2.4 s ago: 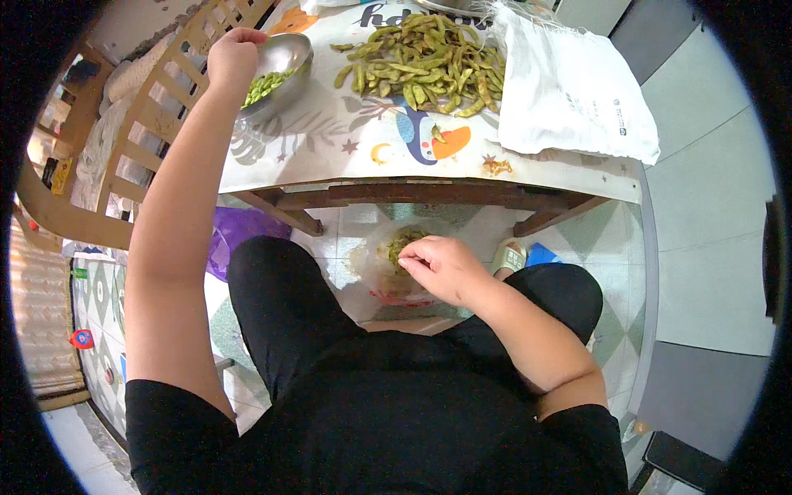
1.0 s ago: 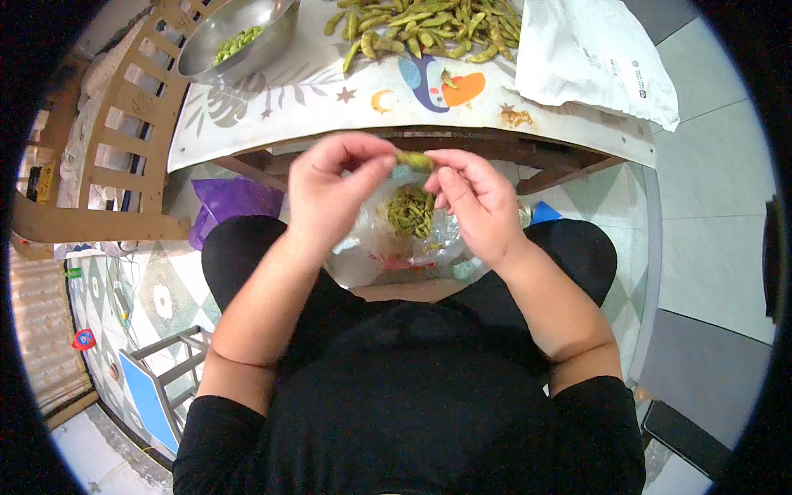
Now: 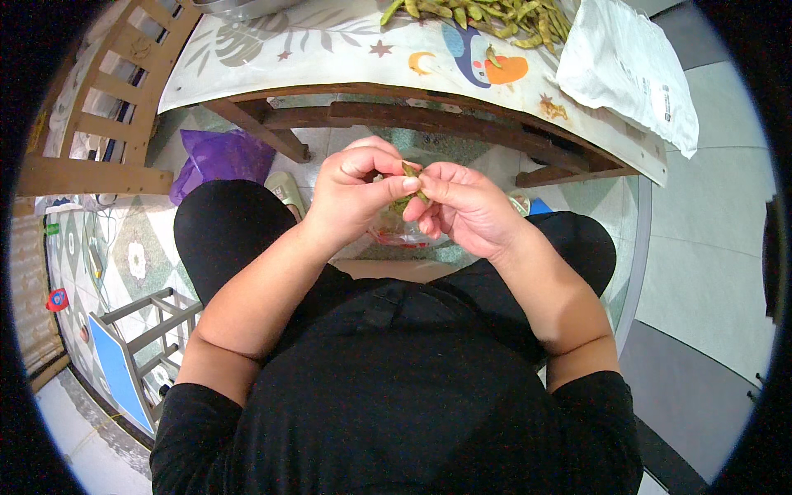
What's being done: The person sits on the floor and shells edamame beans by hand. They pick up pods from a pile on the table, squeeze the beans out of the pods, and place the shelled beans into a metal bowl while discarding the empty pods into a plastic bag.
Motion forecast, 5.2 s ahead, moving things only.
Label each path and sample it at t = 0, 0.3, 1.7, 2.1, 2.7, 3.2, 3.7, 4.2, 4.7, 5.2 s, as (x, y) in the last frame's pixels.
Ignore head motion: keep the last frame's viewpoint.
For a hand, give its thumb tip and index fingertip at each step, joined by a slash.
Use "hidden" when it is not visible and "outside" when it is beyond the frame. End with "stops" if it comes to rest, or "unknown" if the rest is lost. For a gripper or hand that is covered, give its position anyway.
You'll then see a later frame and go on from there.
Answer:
green edamame pod: (415, 183) (414, 182) (415, 156) (418, 153) (413, 152) (414, 154) (417, 149) (418, 152) hidden hidden
handful of shelled edamame beans: hidden hidden hidden hidden hidden (398, 182) (413, 172) (369, 167) (366, 172) hidden
left hand: (411, 186)/(407, 180) (415, 185)/(405, 180) (403, 155)/(413, 152) (407, 160)/(413, 152) (406, 159)/(410, 156) (402, 158)/(411, 159) (404, 163)/(416, 157) (370, 143)/(386, 141) (369, 136)/(380, 152) (389, 147)/(403, 154)
right hand: (429, 176)/(421, 191) (430, 175)/(417, 192) (426, 156)/(426, 161) (426, 151)/(426, 153) (423, 154)/(424, 163) (419, 167)/(422, 175) (424, 162)/(438, 170) (428, 160)/(445, 168) (433, 157)/(436, 159) (402, 26)/(400, 18)

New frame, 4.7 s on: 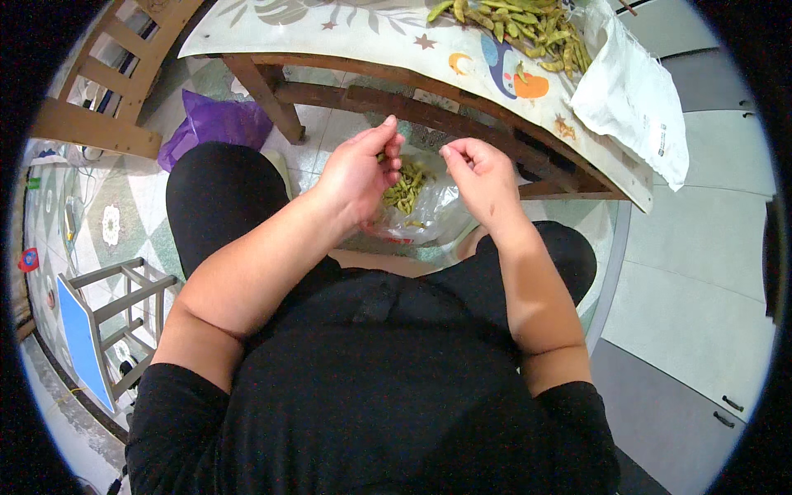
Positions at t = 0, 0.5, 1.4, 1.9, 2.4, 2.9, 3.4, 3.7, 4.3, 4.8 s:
green edamame pod: (439, 10) (438, 10) (434, 154) (432, 146) (416, 149) (420, 145) (423, 135) (409, 129) (422, 127) (420, 132)
handful of shelled edamame beans: (381, 157) hidden hidden hidden (398, 158) hidden hidden hidden hidden (409, 164)
left hand: (390, 123)/(398, 140) (408, 137)/(419, 146) (427, 146)/(440, 134) (428, 143)/(426, 147) (408, 124)/(418, 137) (417, 144)/(422, 140) (422, 142)/(423, 149) (403, 127)/(404, 132) (413, 135)/(420, 137) (414, 139)/(422, 142)
right hand: (447, 154)/(448, 157) (451, 26)/(450, 19) (448, 144)/(436, 151) (441, 156)/(435, 165) (428, 145)/(429, 152) (426, 144)/(426, 151) (435, 138)/(432, 143) (430, 142)/(427, 142) (435, 142)/(433, 142) (437, 145)/(434, 147)

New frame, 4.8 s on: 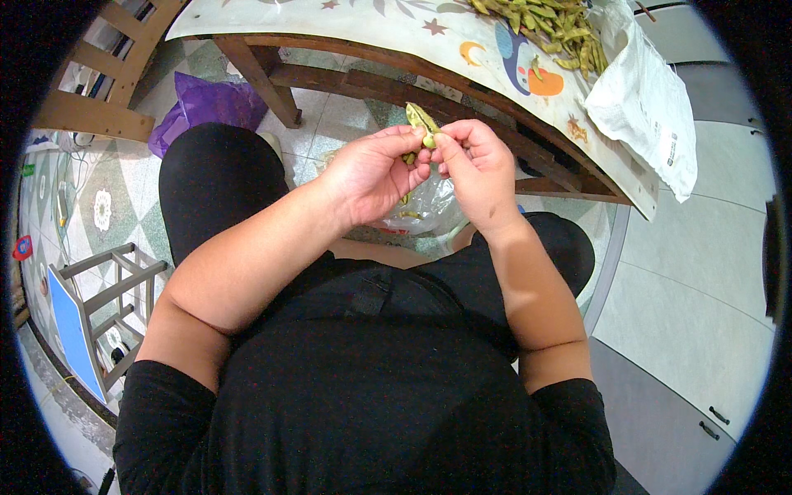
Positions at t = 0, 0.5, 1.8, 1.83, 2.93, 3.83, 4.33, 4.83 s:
green edamame pod: hidden hidden hidden hidden (441, 162) (439, 137) (435, 135) (432, 135)
left hand: (415, 130)/(424, 134) (410, 127)/(424, 131) (409, 117)/(421, 127) (411, 118)/(422, 127) (435, 138)/(435, 140) (421, 122)/(425, 134) (426, 138)/(428, 141) (418, 138)/(426, 136)
right hand: (439, 138)/(437, 140) (436, 137)/(437, 130) (499, 13)/(508, 12) (506, 17)/(513, 16) (449, 150)/(445, 163) (451, 134)/(441, 139) (443, 141)/(443, 141) (439, 142)/(439, 138)

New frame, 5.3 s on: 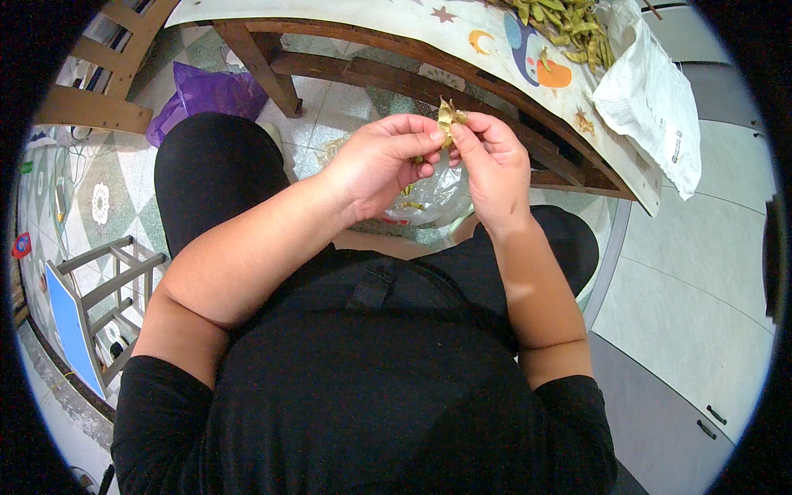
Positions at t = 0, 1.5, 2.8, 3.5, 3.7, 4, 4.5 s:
handful of shelled edamame beans: (418, 158) (388, 140) hidden hidden hidden hidden hidden
left hand: (436, 131)/(440, 131) (412, 108)/(422, 116) (414, 87)/(429, 91) (402, 88)/(415, 100) (398, 86)/(411, 97) (402, 88)/(417, 99) (394, 78)/(410, 88)
right hand: (455, 130)/(451, 119) (450, 149)/(459, 149) (471, 132)/(459, 132) (508, 7)/(510, 1) (521, 7)/(520, 2) outside (484, 50)/(493, 35)

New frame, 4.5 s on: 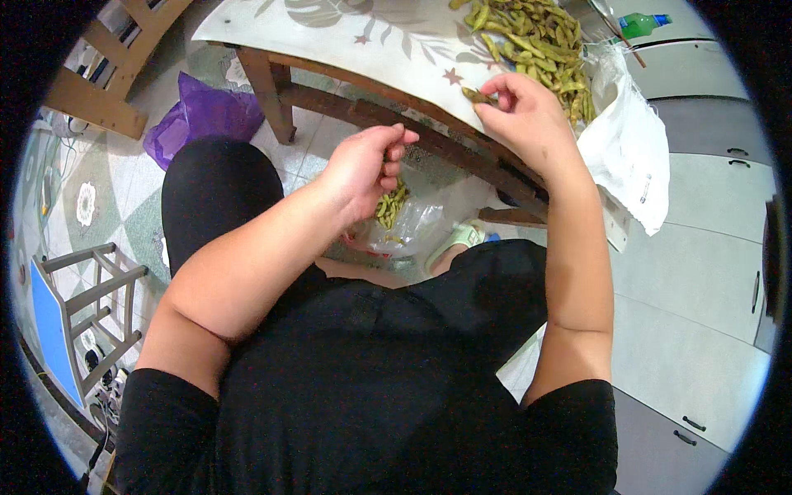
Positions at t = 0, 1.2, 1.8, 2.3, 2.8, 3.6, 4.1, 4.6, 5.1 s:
yellow-green edamame pod: (478, 97) (482, 134) (446, 180) (438, 184) (443, 183) (426, 182) (436, 165) (442, 162) (440, 159)
handful of shelled edamame beans: hidden (396, 160) hidden hidden hidden (406, 194) (413, 187) (409, 171) hidden
left hand: (401, 128)/(414, 139) (435, 156)/(441, 137) (445, 180)/(447, 169) (439, 183)/(437, 180) (443, 171)/(440, 177) (425, 169)/(428, 176) (425, 156)/(432, 165) (442, 170)/(438, 175) (436, 163)/(438, 171)
right hand: (484, 111)/(493, 96) (488, 136)/(486, 125) (449, 193)/(447, 183) (446, 196)/(437, 201) (445, 194)/(440, 199) (430, 192)/(430, 189) (448, 174)/(442, 176) (456, 175)/(448, 187) (443, 180)/(446, 186)

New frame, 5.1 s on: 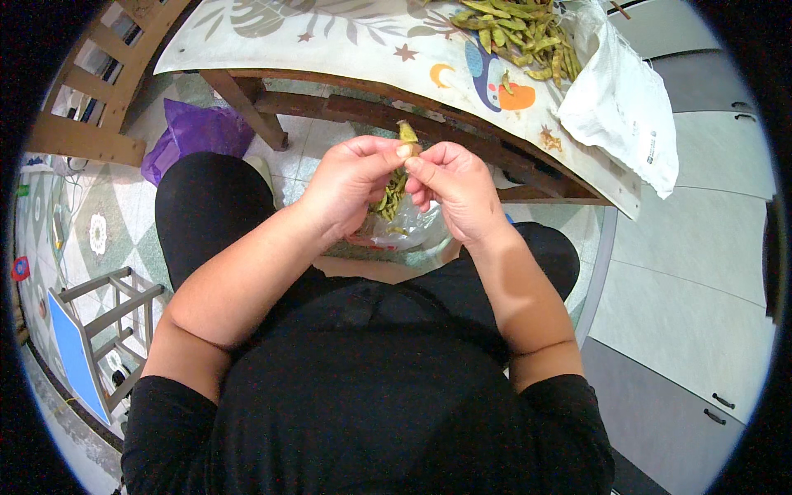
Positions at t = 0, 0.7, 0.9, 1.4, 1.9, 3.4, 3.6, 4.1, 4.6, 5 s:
handful of shelled edamame beans: hidden hidden hidden hidden (370, 158) outside outside hidden hidden hidden
left hand: (404, 144)/(409, 153) (410, 156)/(409, 164) (407, 151)/(404, 162) (399, 156)/(406, 162) (405, 155)/(410, 147) outside outside outside outside (466, 26)/(470, 15)
right hand: (414, 162)/(420, 168) (419, 165)/(412, 185) (413, 167)/(404, 188) (419, 163)/(399, 187) (428, 156)/(415, 184) (403, 188)/(407, 185) (407, 189)/(410, 185) (407, 188)/(409, 180) (432, 179)/(425, 176) (413, 179)/(409, 173)

